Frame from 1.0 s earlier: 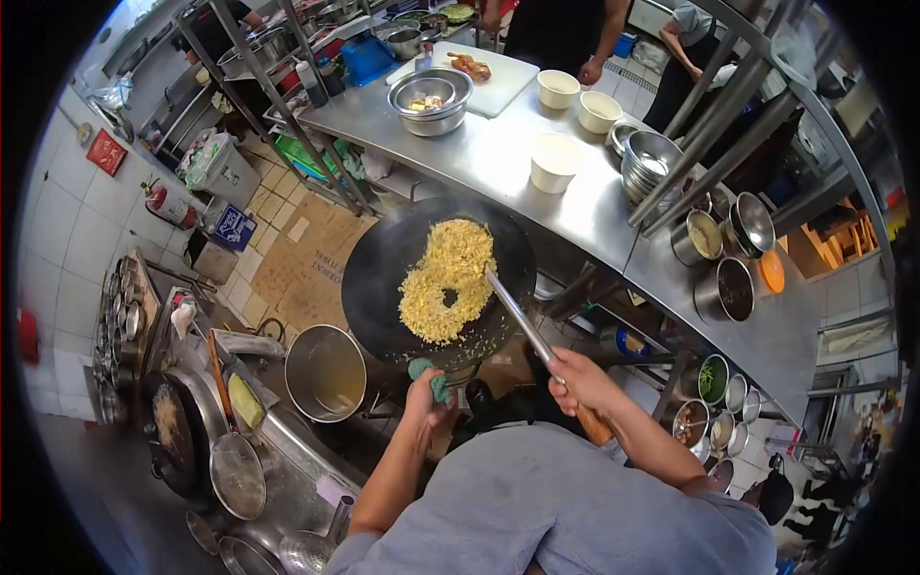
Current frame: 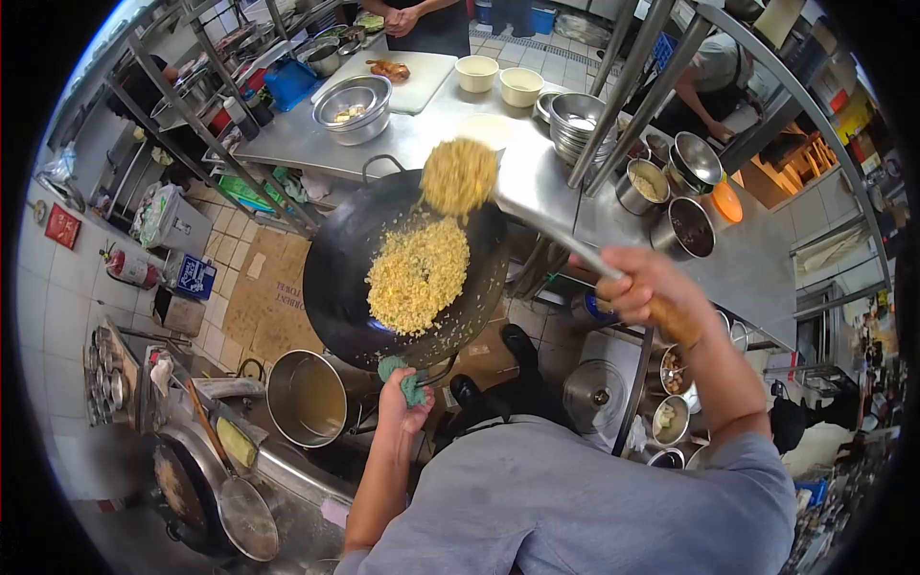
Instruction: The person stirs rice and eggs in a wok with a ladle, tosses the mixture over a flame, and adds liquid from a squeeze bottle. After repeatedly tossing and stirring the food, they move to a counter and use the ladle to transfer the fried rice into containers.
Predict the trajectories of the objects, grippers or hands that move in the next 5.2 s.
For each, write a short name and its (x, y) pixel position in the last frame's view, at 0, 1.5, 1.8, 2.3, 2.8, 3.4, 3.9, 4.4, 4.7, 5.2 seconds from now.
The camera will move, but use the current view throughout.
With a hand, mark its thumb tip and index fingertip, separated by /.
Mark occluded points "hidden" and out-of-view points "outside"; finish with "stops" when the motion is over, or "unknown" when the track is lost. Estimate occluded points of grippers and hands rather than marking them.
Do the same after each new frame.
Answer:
black wok: (407, 270) (374, 293) (369, 305) (409, 342) (412, 322) (409, 326) (421, 300) (424, 325) (420, 333) (394, 287)
long metal ladle with wooden handle: (553, 234) (480, 247) (458, 280) (473, 375) (460, 345) (488, 357) (552, 179) (500, 179) (512, 163) (476, 321)
green cloth: (402, 378) (402, 352) (423, 393) (428, 400) (428, 407) (417, 403) (417, 401) (428, 406) (428, 404) (425, 347)
egg fried rice: (418, 273) (391, 318) (343, 282) (408, 352) (399, 324) (418, 316) (468, 135) (462, 124) stops
left hand: (410, 365)/(412, 368) (390, 338)/(396, 344) (427, 380)/(417, 374) (421, 378)/(423, 385) (437, 403)/(417, 396) (424, 388)/(425, 393) (424, 384)/(429, 390) (431, 389)/(436, 394) (429, 383)/(434, 389) (419, 339)/(423, 344)
right hand: (602, 254)/(576, 259) (537, 315)/(535, 282) (491, 331)/(488, 312) (504, 383)/(508, 378) (488, 351)/(491, 349) (526, 380)/(517, 380) (592, 210)/(579, 202) (525, 231)/(524, 195) (548, 217)/(546, 186) (522, 359)/(534, 363)

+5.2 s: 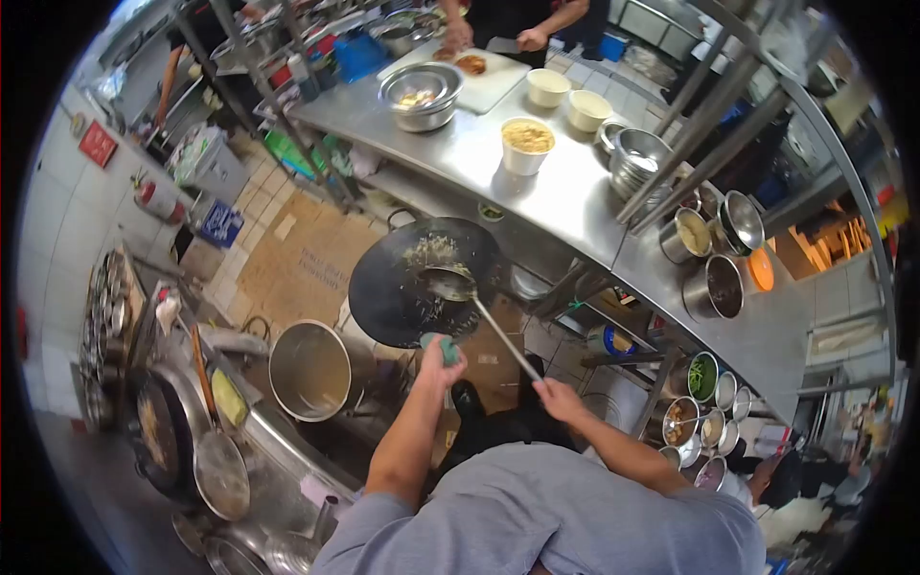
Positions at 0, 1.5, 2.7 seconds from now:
black wok: (425, 282) (435, 300) (457, 358)
long metal ladle with wooden handle: (500, 333) (564, 338) (565, 204)
green cloth: (443, 348) (452, 381) (478, 433)
left hand: (439, 339)/(441, 344) (457, 369)/(459, 373) (475, 416)/(482, 420)
right hand: (537, 381)/(546, 386) (594, 372)/(581, 361) (583, 262)/(588, 237)

